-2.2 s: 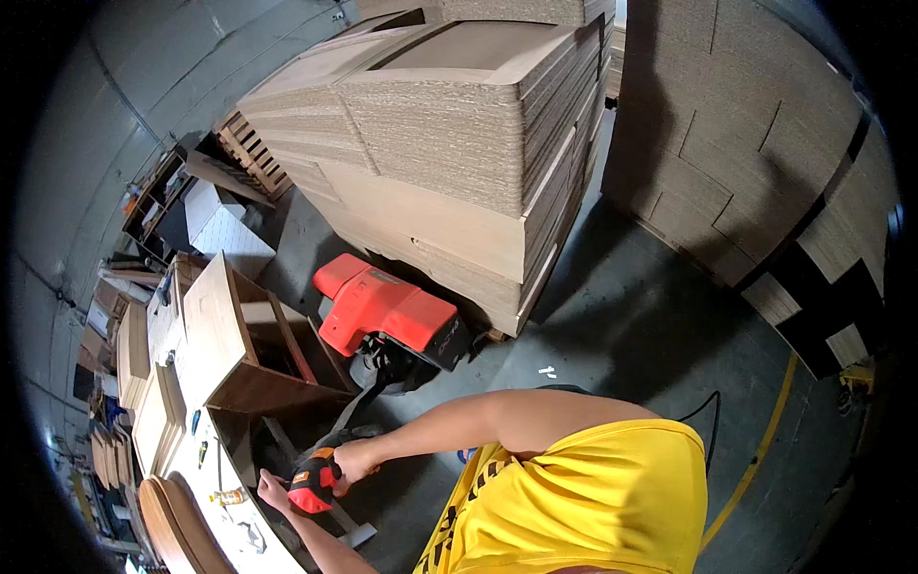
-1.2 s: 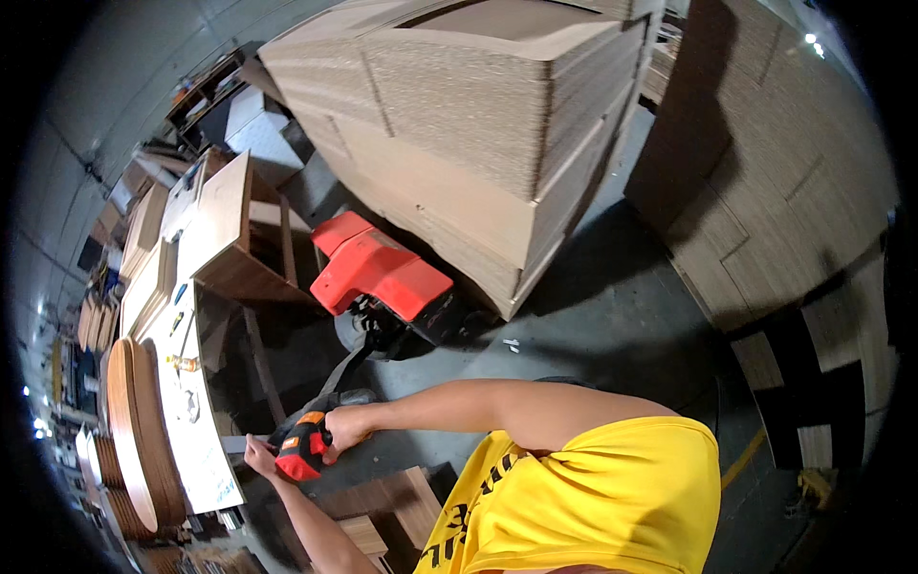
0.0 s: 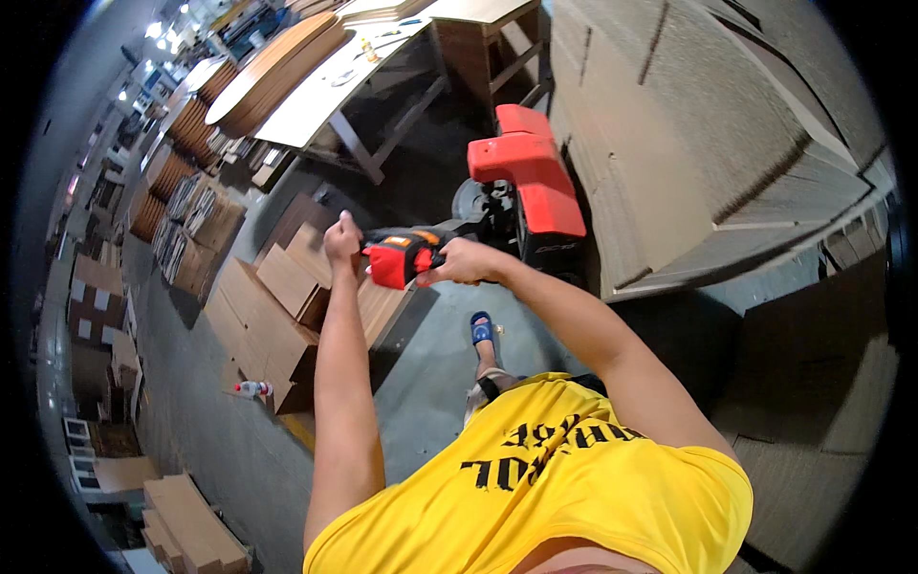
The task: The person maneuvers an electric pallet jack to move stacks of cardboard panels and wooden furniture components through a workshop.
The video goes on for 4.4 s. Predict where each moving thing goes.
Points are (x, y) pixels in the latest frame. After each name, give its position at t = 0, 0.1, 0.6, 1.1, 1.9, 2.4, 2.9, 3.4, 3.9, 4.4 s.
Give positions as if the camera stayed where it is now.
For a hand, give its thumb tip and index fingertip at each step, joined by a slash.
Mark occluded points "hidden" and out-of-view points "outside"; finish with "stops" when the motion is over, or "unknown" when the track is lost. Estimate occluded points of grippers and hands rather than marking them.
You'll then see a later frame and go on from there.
red electric pallet jack: (519, 172) (521, 175) (542, 188) (545, 224) (549, 294) (542, 344) (511, 363) (504, 347) (485, 306) (465, 311)
pallet stack of wooden panels: (688, 151) (695, 156) (675, 132) (681, 132) (711, 152) (713, 180) (698, 187) (689, 172) (636, 135) (598, 150)
left hand: (347, 209)/(359, 234) (340, 219)/(353, 243) (329, 246)/(340, 271) (345, 293)/(358, 321) (370, 377)/(381, 390) (376, 431)/(384, 439) (384, 434)/(387, 439) (378, 416)/(376, 422) (294, 347)/(303, 363) (304, 312)/(308, 329)
right hand: (421, 282)/(449, 280) (419, 297)/(442, 290) (428, 324)/(433, 306) (441, 370)/(462, 355) (472, 442)/(490, 423) (472, 497)/(500, 480) (460, 495)/(490, 483) (448, 463)/(478, 462) (325, 430)/(361, 429) (301, 392)/(333, 402)

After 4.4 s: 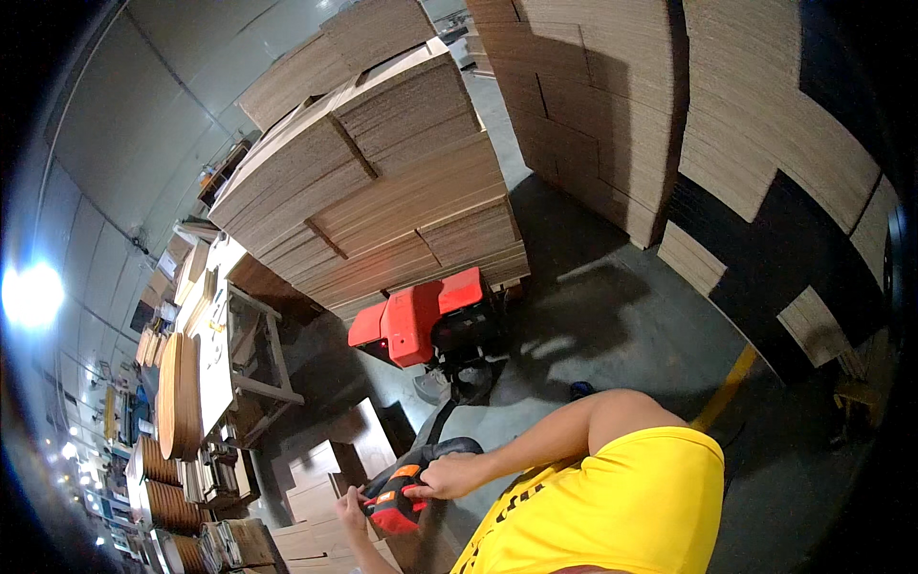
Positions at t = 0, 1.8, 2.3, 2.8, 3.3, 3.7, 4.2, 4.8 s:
red electric pallet jack: (423, 327) (407, 347) (403, 341) (407, 319) (400, 313) (380, 314) (352, 333) (322, 352)
pallet stack of wooden panels: (380, 179) (365, 208) (363, 200) (379, 179) (374, 181) (356, 188) (318, 219) (282, 250)
left hand: (349, 485)/(368, 498) (333, 455)/(346, 468) (320, 453)/(332, 457) (287, 440)/(303, 449) (272, 420)/(287, 427) (271, 397)/(278, 407) (300, 408)/(297, 412) (316, 391)/(312, 399)
right hand: (411, 496)/(443, 489) (382, 462)/(408, 458) (362, 467)/(386, 461) (336, 455)/(360, 453) (316, 437)/(345, 444) (295, 418)/(319, 422) (305, 417)/(332, 425) (315, 410)/(342, 418)

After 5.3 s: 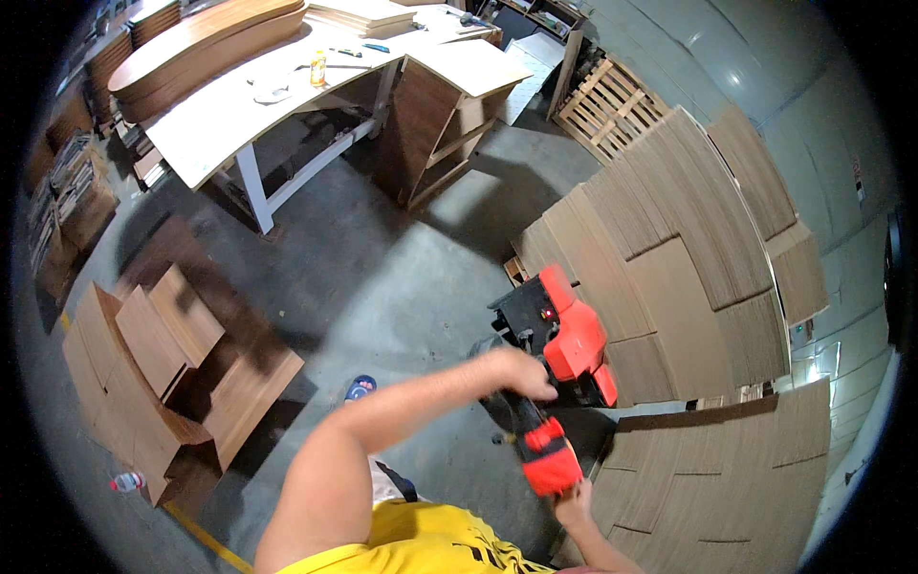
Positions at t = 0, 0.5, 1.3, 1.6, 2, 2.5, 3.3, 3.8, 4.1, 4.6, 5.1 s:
red electric pallet jack: (567, 344) (551, 314) (612, 377) (614, 403) (613, 397) (619, 396) (633, 387) (641, 365) (644, 359) (650, 347) (649, 329)
pallet stack of wooden panels: (674, 265) (645, 237) (709, 333) (715, 371) (710, 361) (711, 358) (710, 353) (714, 345) (715, 341) (717, 332) (711, 322)
left hand: (554, 397)/(534, 389) (562, 429)/(540, 426) (525, 399)/(498, 399) (520, 395)/(507, 400) (504, 394)/(511, 390) (506, 399)/(524, 394) (546, 394)/(541, 393) (588, 381)/(575, 390) (596, 371)/(584, 382) (600, 364)/(588, 376) (590, 331)/(571, 340)
right hand: (561, 475)/(554, 477) (545, 512)/(550, 492) (551, 450)/(544, 450) (567, 450)/(558, 450) (583, 452)/(572, 453) (599, 453)/(588, 452) (618, 438)/(601, 436) (626, 407)/(615, 405) (633, 396)/(622, 397) (635, 390)/(625, 390) (636, 372)/(624, 376)

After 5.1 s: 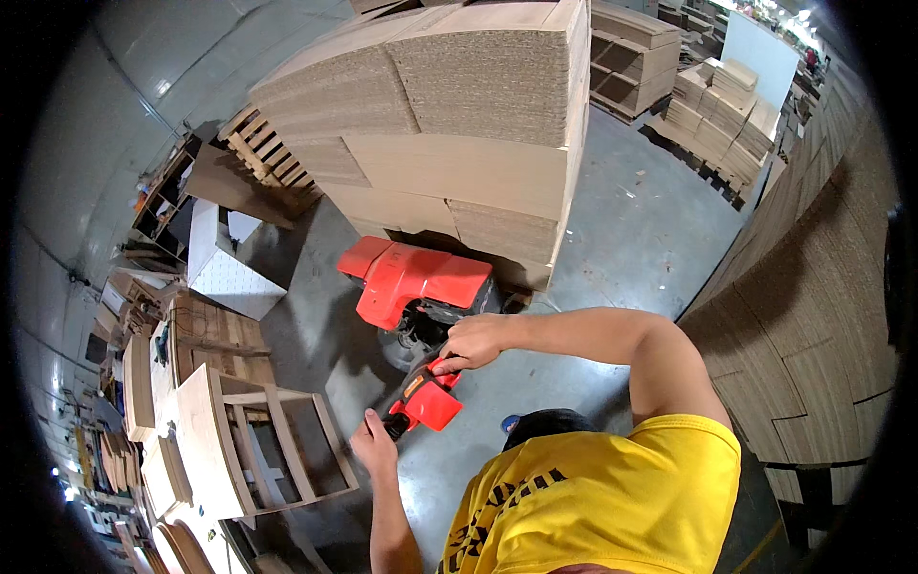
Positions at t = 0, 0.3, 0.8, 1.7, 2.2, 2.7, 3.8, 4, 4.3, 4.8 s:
red electric pallet jack: (404, 290) (390, 283) (366, 270) (342, 234) (345, 219) (314, 218) (340, 228) (340, 223) (327, 226) (329, 221)
pallet stack of wooden panels: (438, 139) (427, 135) (404, 130) (386, 118) (390, 109) (341, 127) (377, 111) (371, 107) (352, 120) (354, 115)
left hand: (368, 412)/(379, 429) (362, 394)/(373, 410) (355, 348)/(364, 363) (304, 325)/(308, 322) (234, 283)/(235, 277) (227, 276)/(225, 267) (257, 255)/(262, 267) (258, 250)/(262, 264) (260, 244)/(266, 259) (274, 243)/(279, 257)
right hand: (440, 372)/(457, 363) (426, 358)/(443, 351) (409, 316)/(429, 312) (335, 297)/(361, 298) (250, 296)/(274, 308) (256, 302)/(250, 291) (248, 283)/(267, 284) (266, 289)/(271, 281) (276, 284)/(273, 277) (280, 266)/(304, 274)

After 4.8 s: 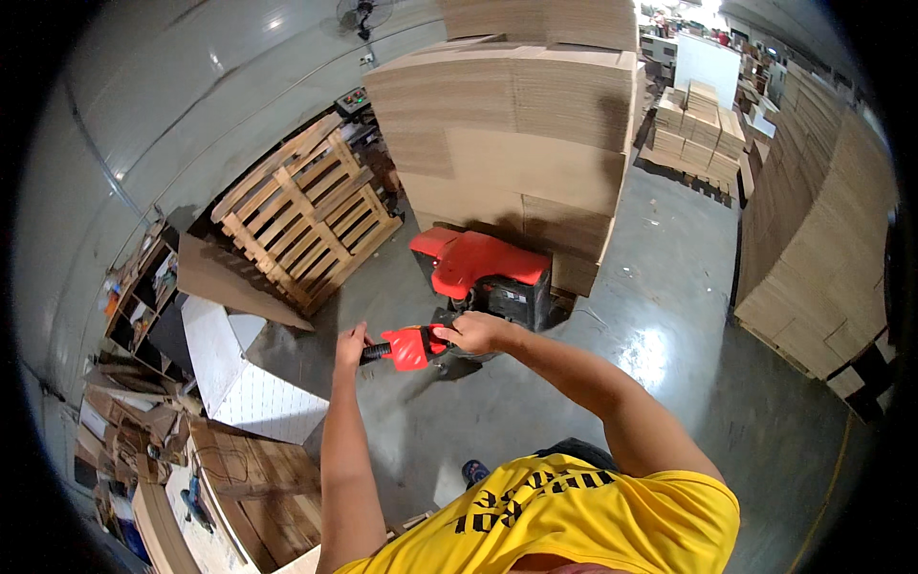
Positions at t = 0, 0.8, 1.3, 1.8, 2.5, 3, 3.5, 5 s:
red electric pallet jack: (473, 270) (497, 262) (465, 250) (416, 241) (362, 208) (352, 193) (359, 186) (358, 183)
pallet stack of wooden panels: (512, 141) (552, 142) (512, 143) (447, 128) (374, 124) (365, 117) (378, 109) (378, 118)
left hand: (364, 323)/(370, 341) (353, 324)/(349, 323) (374, 311)/(374, 315) (400, 278)/(398, 288) (325, 220)/(329, 226) (342, 197)/(346, 202) (338, 210)/(340, 212) (338, 207)/(342, 209)
right hand: (439, 334)/(462, 340) (424, 311)/(444, 317) (440, 293)/(461, 302) (474, 265)/(490, 273) (325, 262)/(334, 275) (328, 238)/(330, 250) (322, 251)/(323, 265) (312, 244)/(314, 257)

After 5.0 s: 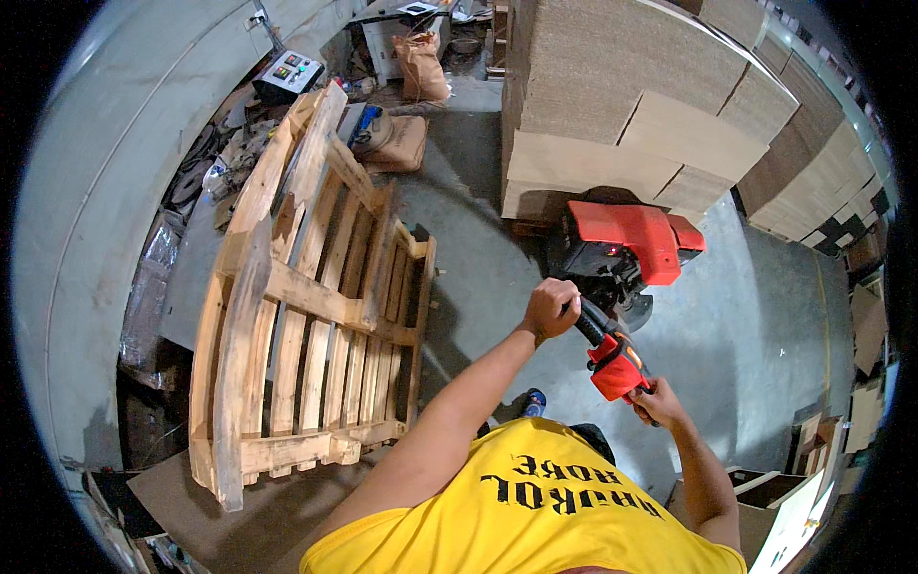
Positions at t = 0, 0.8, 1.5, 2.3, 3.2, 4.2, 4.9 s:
red electric pallet jack: (635, 247) (641, 248) (643, 247) (637, 253) (637, 250) (665, 244) (657, 258)
pallet stack of wooden panels: (638, 115) (642, 118) (644, 116) (639, 106) (637, 119) (667, 123) (667, 131)
right hand: (628, 391)/(636, 402) (627, 392)/(637, 403) (627, 398)/(638, 404) (631, 395)/(643, 402) (632, 394)/(639, 405) (612, 407)/(624, 413) (620, 398)/(625, 403)

